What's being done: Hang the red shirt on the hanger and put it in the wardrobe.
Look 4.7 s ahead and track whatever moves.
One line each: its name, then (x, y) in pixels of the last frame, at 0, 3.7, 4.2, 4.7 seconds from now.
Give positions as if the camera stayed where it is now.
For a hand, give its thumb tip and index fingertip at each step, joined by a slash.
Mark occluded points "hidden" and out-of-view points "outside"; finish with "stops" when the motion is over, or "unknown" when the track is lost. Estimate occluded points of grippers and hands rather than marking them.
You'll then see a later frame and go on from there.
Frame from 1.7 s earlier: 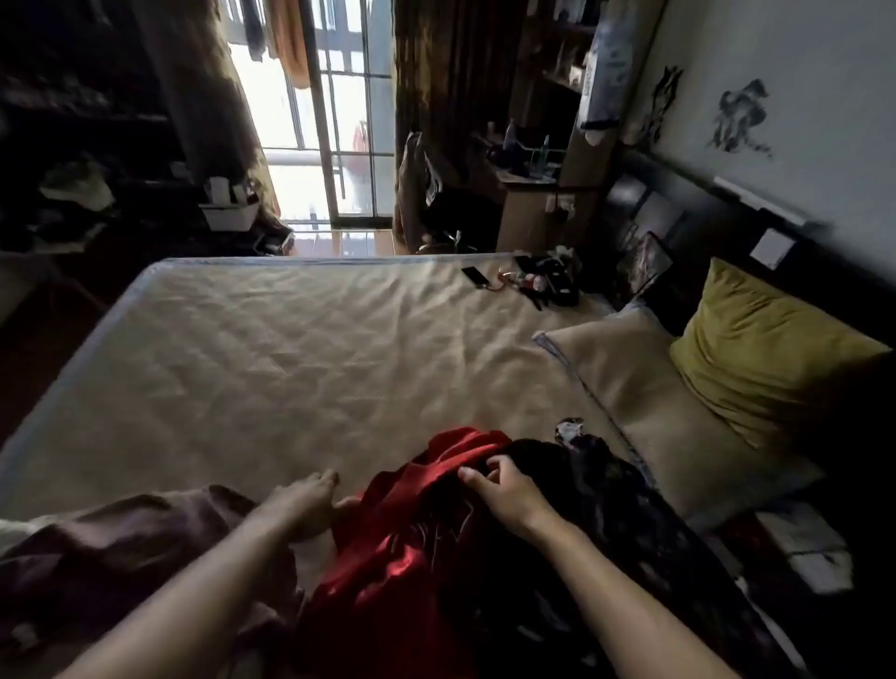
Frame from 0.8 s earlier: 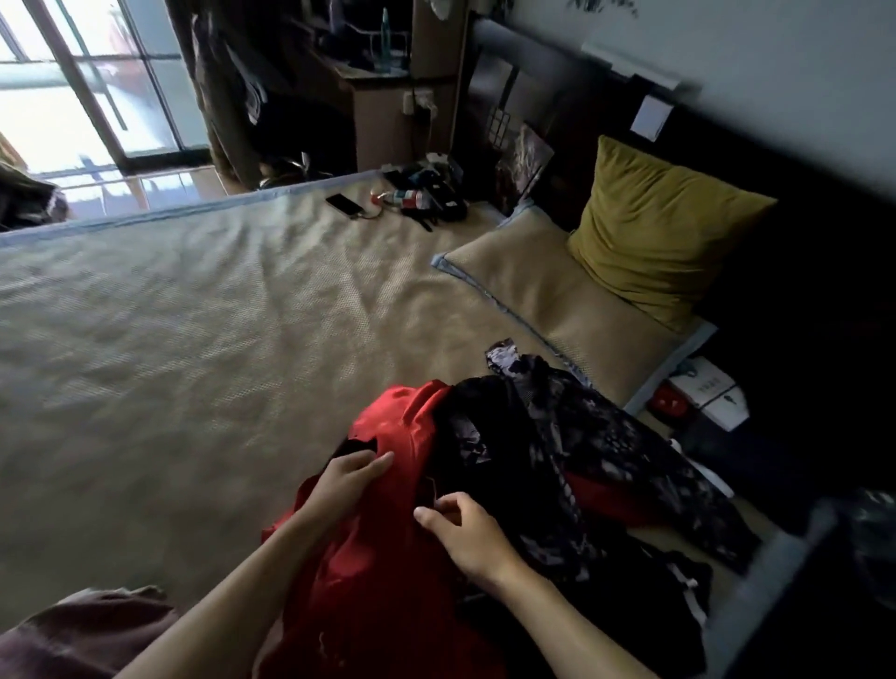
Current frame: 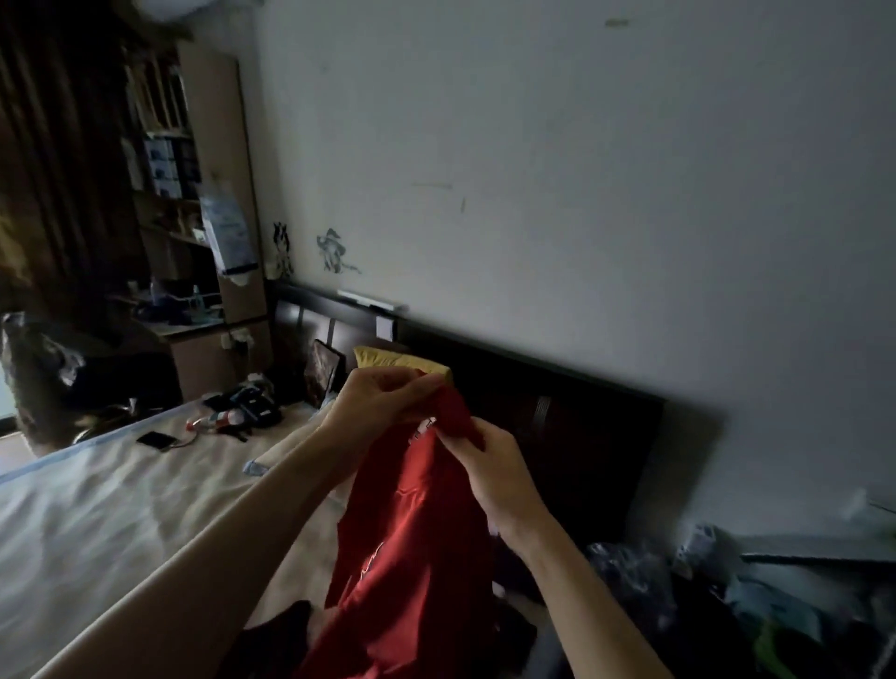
red satin shirt: (413, 546) outside outside outside
left hand: (437, 385)/(438, 398) outside outside outside

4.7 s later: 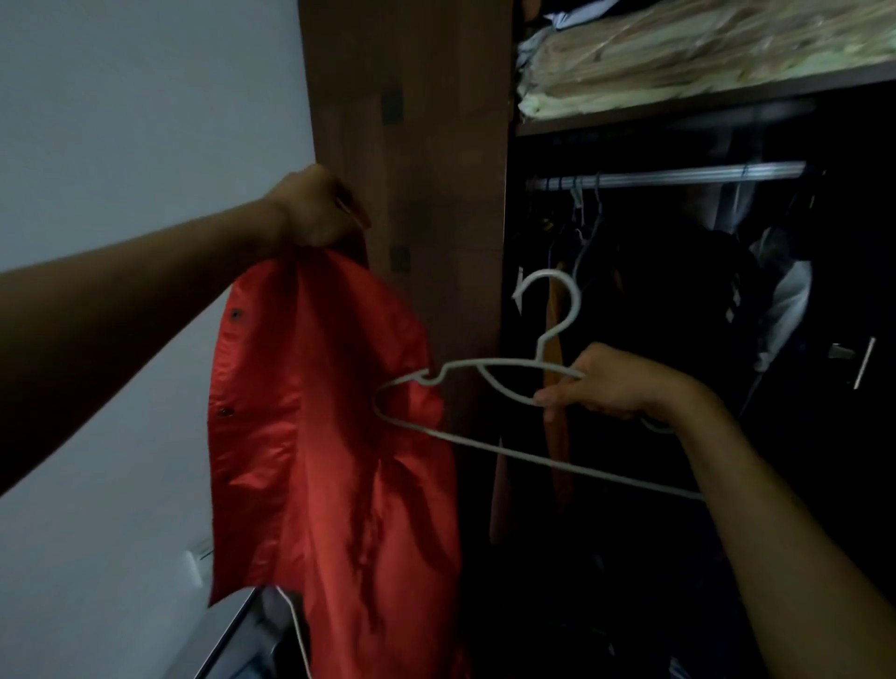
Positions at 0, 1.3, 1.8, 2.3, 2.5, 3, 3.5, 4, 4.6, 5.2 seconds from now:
red satin shirt: (336, 455) (216, 463) (182, 472) (290, 488) (316, 468) (346, 509) (339, 485) (262, 501) (255, 530) (250, 536)
white plastic hanger: (532, 406) (327, 321) (312, 332) (297, 342) (271, 312) (378, 367) (345, 398) (321, 341) (328, 351) (368, 379)
left hand: (357, 238)/(367, 226) (250, 238)/(172, 246) unknown
right hand: (532, 392)/(547, 415) (359, 441)/(411, 423) (394, 394)/(387, 407) (335, 253)/(330, 282) (395, 316)/(391, 307) (368, 348)/(380, 325) (297, 331)/(326, 259) (383, 439)/(276, 427) (178, 472)/(177, 477) (210, 458)/(214, 461)

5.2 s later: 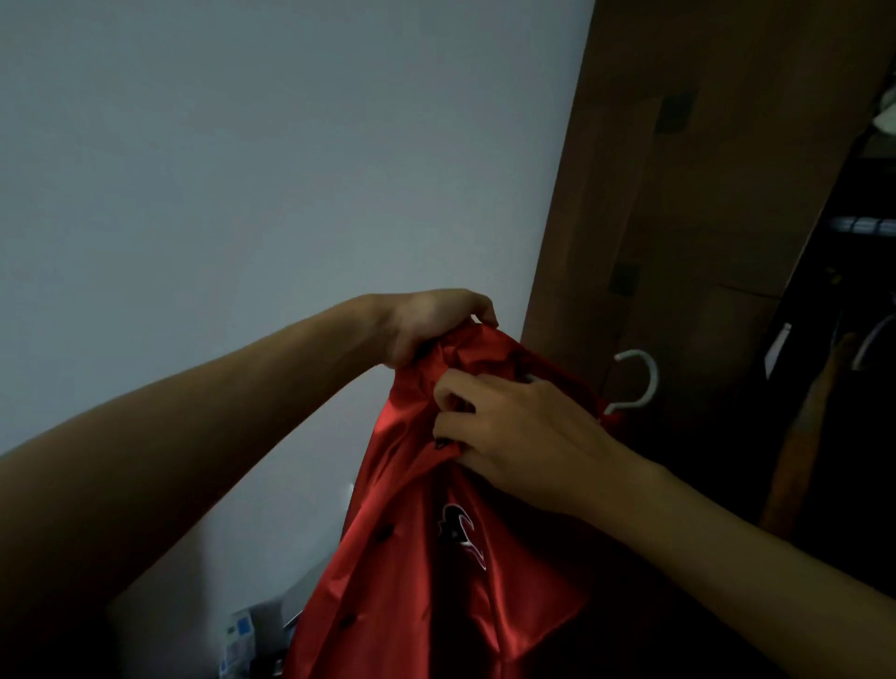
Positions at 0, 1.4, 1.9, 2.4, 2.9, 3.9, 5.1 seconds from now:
red satin shirt: (448, 525) (460, 534) (469, 538) (473, 541) (471, 542) (536, 575) (578, 579)
white plastic hanger: (602, 413) hidden hidden hidden hidden (581, 444) (668, 436)
left hand: (494, 324)/(491, 363) (510, 377)/(489, 408) (513, 374)/(489, 409) (522, 385)/(489, 416) (521, 389)/(508, 421) (530, 408)/(549, 402) (528, 390)/(538, 394)
right hand: (443, 440)/(436, 440) (518, 399)/(514, 398) (511, 416)/(503, 398) (519, 416)/(515, 397) (528, 432)/(536, 402) (561, 336)/(592, 340) (673, 313)/(725, 315)

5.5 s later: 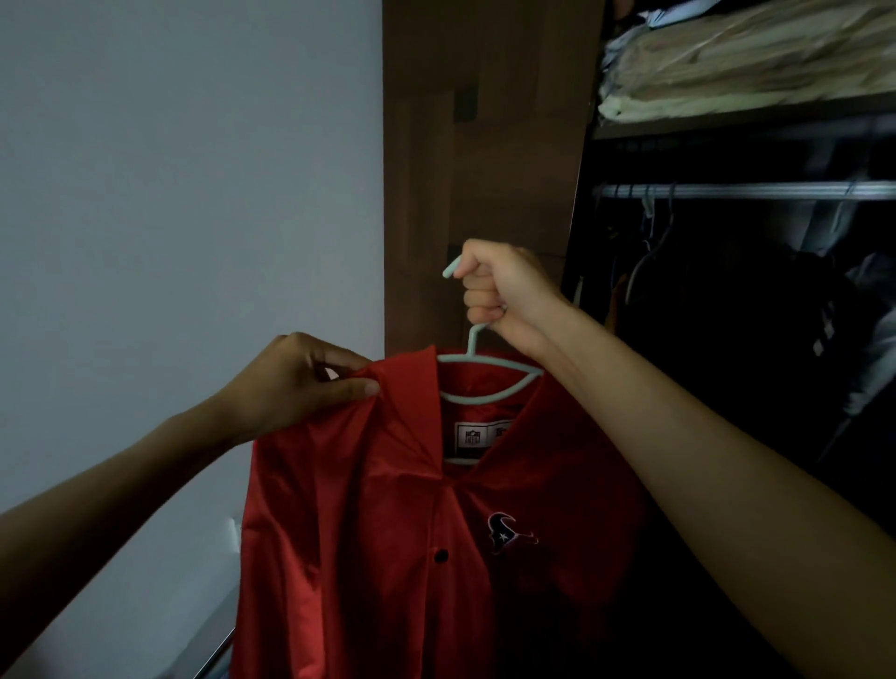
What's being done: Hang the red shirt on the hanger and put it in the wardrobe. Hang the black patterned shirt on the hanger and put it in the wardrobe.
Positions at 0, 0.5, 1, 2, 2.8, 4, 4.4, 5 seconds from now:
red satin shirt: (434, 525) (437, 533) (433, 506) (685, 512) (686, 439) hidden hidden hidden
white plastic hanger: (476, 385) (489, 371) (502, 370) (864, 369) (754, 236) hidden hidden hidden
left hand: (377, 386)/(386, 383) (463, 382)/(435, 362) (457, 349)/(435, 351) (634, 330)/(630, 327) (514, 286)/(504, 299) unknown
right hand: (460, 276)/(492, 275) (472, 256)/(512, 258) (503, 257)/(504, 264) (764, 368)/(722, 395) (705, 244)/(734, 238) unknown

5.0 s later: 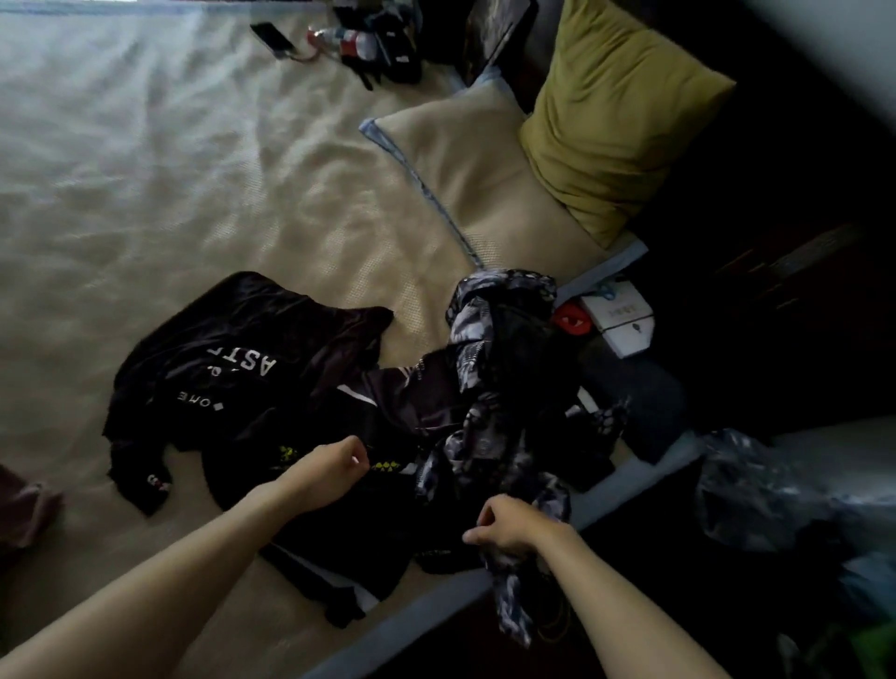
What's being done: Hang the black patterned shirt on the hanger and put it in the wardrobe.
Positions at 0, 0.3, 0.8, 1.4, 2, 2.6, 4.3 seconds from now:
black patterned shirt: (497, 434) (497, 438) (567, 460) outside outside outside outside
left hand: (366, 466)/(361, 466) (449, 434)/(444, 416) (782, 575)/(745, 571) outside unknown
right hand: (462, 533)/(484, 536) (530, 547)/(568, 568) (789, 415)/(664, 428) unknown

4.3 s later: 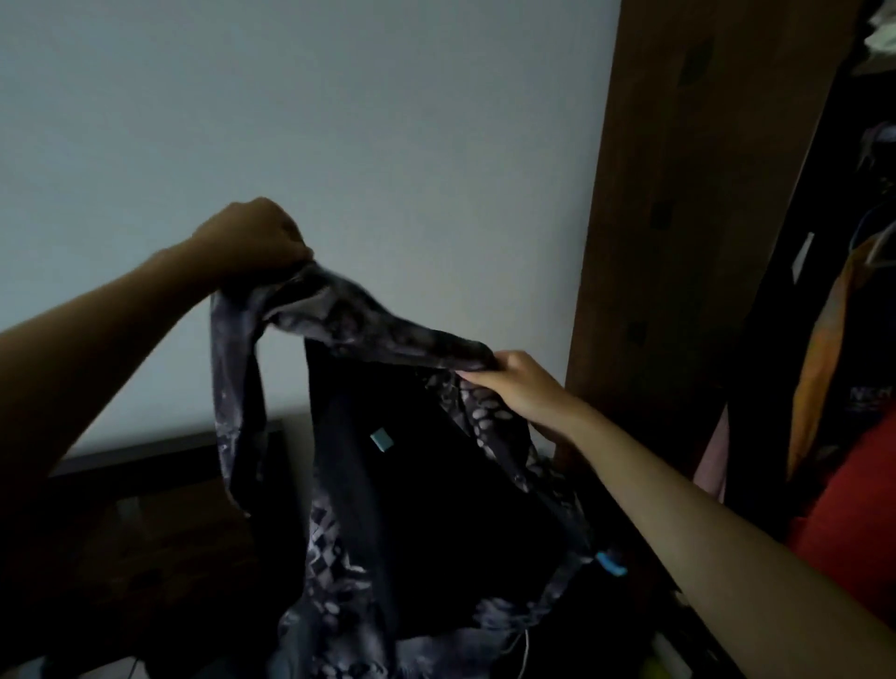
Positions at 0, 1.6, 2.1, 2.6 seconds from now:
black patterned shirt: (413, 483) (368, 445) (268, 409) (353, 436)
right hand: (458, 377)/(468, 393) (575, 485)/(515, 472) (362, 373)/(346, 376) (349, 275)/(395, 279)

